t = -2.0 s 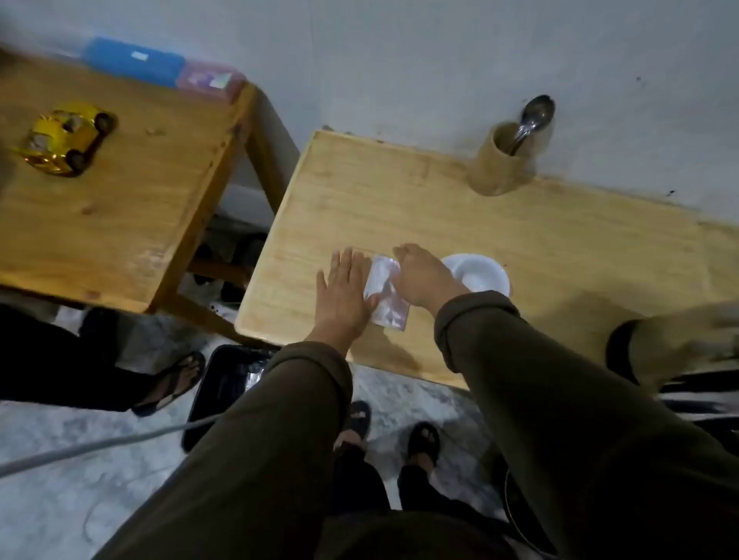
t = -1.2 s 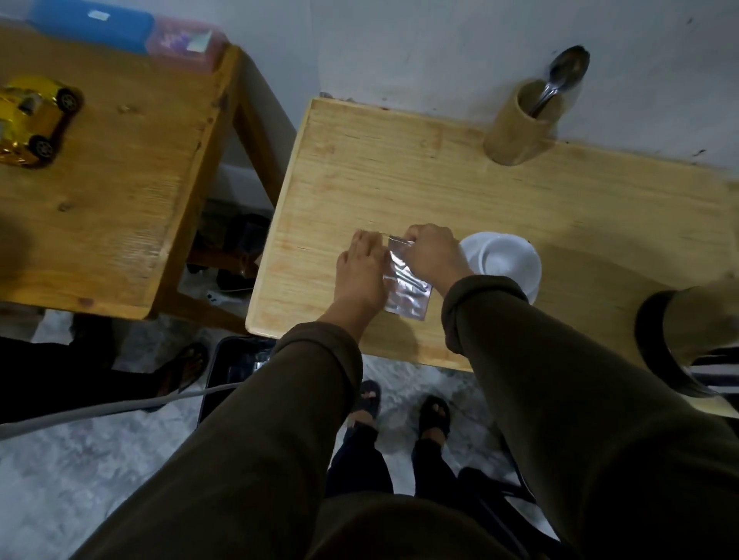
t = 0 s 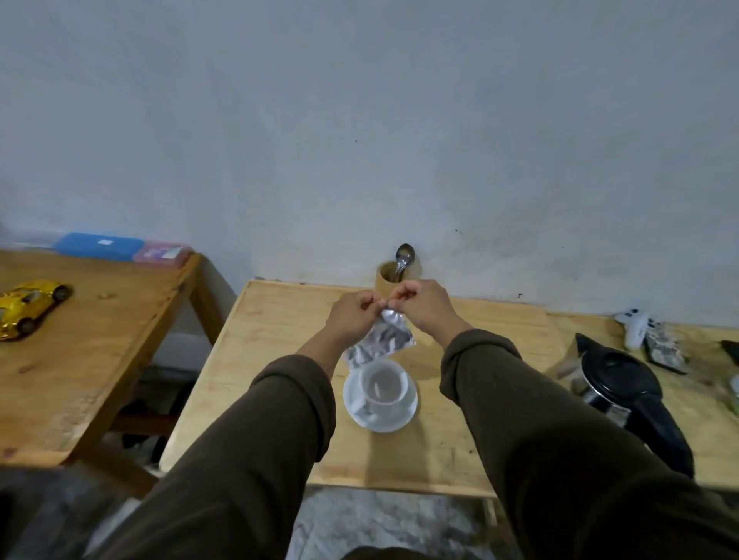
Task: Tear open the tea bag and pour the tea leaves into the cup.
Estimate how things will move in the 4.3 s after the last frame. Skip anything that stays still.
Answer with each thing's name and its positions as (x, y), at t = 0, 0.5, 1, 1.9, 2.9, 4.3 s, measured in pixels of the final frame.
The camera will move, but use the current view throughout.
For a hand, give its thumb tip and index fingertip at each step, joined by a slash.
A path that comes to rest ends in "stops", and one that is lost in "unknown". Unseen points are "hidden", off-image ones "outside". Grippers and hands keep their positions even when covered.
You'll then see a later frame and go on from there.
silver foil tea sachet: (380, 337) (385, 332) (382, 338) (372, 342) (375, 395) (382, 366)
left hand: (382, 301)/(384, 317) (382, 296)/(392, 304) (378, 299)/(390, 307) (362, 300)/(369, 303) (361, 367)/(353, 382) (358, 355)/(365, 361)
right hand: (387, 305)/(389, 301) (392, 293)/(392, 292) (385, 294)/(389, 295) (421, 340)/(422, 344) (402, 387)/(391, 391) (398, 369)/(402, 375)

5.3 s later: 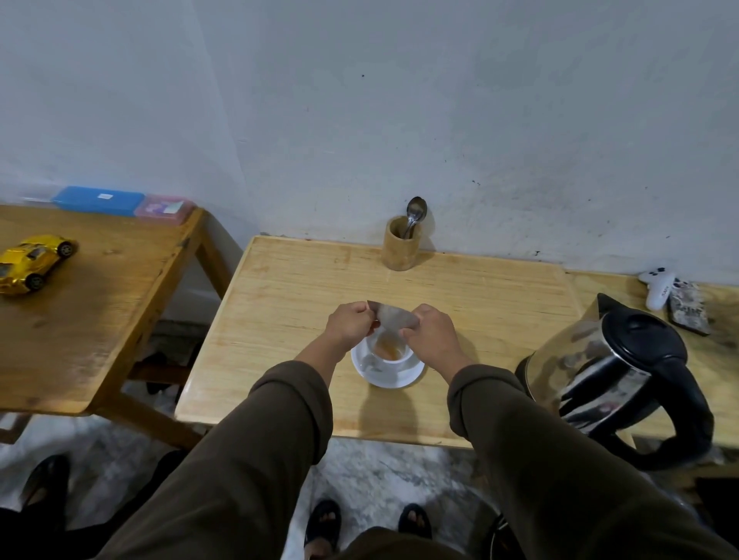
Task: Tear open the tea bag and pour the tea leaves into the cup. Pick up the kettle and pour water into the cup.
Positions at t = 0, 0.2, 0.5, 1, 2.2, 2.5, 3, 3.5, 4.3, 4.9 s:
silver foil tea sachet: (391, 321) (392, 320) (392, 317) (388, 327) (324, 357) (322, 354) (315, 355) stops
steel electric kettle with black handle: (610, 379) (610, 379) (610, 379) (610, 379) (610, 379) (610, 379) (610, 379) (583, 364) (552, 351) (482, 359)
left hand: (370, 320)/(379, 324) (371, 317)/(379, 323) (375, 315)/(382, 319) (364, 312)/(375, 319) (307, 376)/(303, 357) (311, 369)/(300, 346) (384, 403)/(355, 357) (420, 387)/(379, 355) (401, 390)/(383, 354) (363, 358)/(374, 348)
right hand: (404, 329)/(408, 330) (402, 330)/(409, 328) (396, 331)/(408, 329) (399, 326)/(402, 329) (324, 366)/(324, 380) (325, 361)/(328, 356) (451, 373)/(444, 351) (637, 427)/(647, 384) (650, 388)/(644, 374) (528, 340)/(523, 334)

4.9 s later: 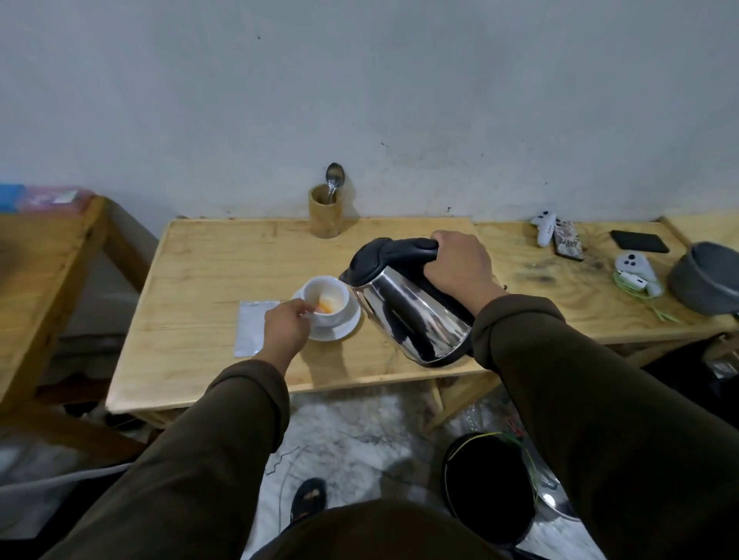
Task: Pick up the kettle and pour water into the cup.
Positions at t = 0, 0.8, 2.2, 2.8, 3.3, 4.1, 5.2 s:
steel electric kettle with black handle: (410, 300) (415, 306) (416, 308) (416, 306) (424, 302) (505, 282) (498, 293)
left hand: (301, 314)/(311, 305) (306, 314)/(301, 291) (307, 312)/(301, 290) (306, 313)/(301, 291) (311, 317)/(309, 305) (345, 357)/(322, 326) (340, 358)/(327, 334)
right hand: (437, 264)/(432, 259) (415, 257)/(411, 249) (413, 257)/(411, 248) (413, 255)/(412, 245) (454, 264)/(451, 258) (559, 296)/(559, 283) (540, 314)/(566, 315)

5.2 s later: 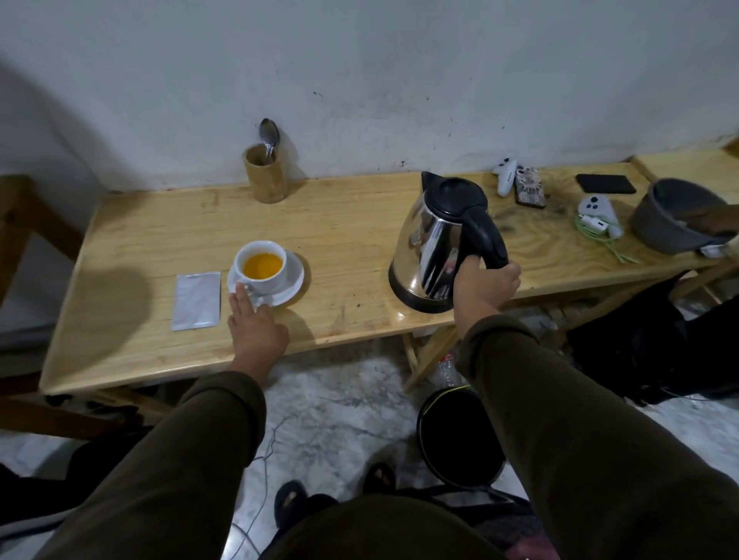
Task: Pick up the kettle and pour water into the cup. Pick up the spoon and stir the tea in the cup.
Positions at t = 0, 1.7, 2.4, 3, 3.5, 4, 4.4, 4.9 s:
steel electric kettle with black handle: (441, 245) (440, 222) stops
metal spoon: (269, 144) (269, 144) hidden hidden (248, 90) (260, 234) (259, 248) (264, 237)
left hand: (278, 323)/(265, 300) (243, 283)/(237, 281) (244, 282)/(237, 278) (243, 283)/(237, 279) (244, 281)/(237, 290) stops

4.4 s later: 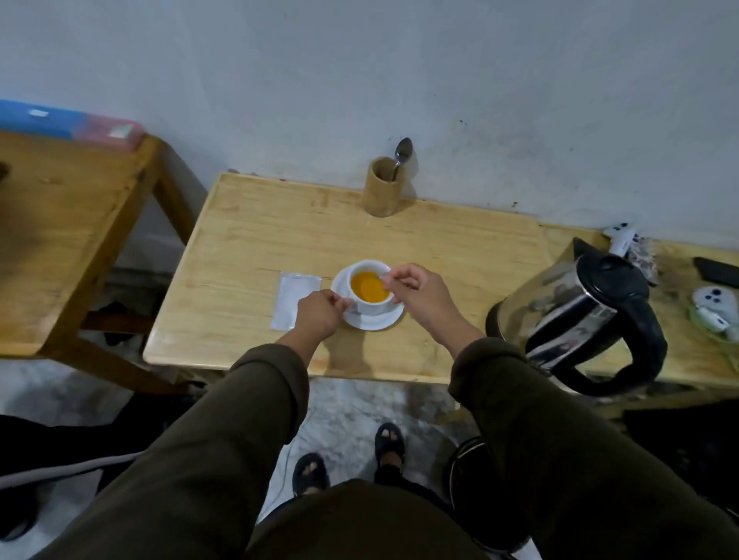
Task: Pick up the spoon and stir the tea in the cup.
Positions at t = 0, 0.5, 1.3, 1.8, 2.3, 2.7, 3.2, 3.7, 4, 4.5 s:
metal spoon: (389, 278) (392, 266) (383, 266) (384, 266) (385, 264) (384, 276) (386, 273) (385, 271) (374, 266) (376, 268)
right hand: (386, 279)/(386, 282) (402, 253)/(396, 254) (395, 252)/(385, 259) (394, 250)/(385, 260) (395, 249)/(384, 258) (391, 253)/(383, 266) (394, 251)/(386, 264) (392, 251)/(385, 264) (381, 259)/(375, 268) (383, 262)/(374, 269)

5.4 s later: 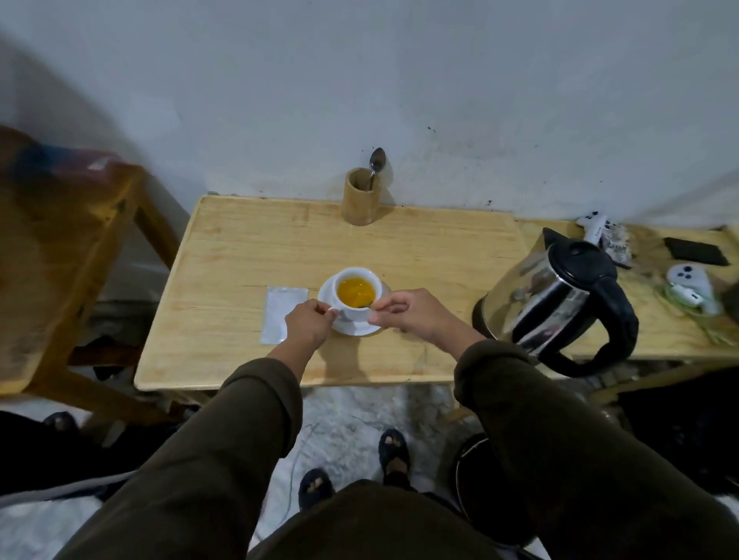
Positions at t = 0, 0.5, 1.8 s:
metal spoon: (375, 308) (389, 334) (406, 311)
right hand: (368, 320)/(371, 312) (394, 360)/(408, 348) (402, 336)/(414, 349)

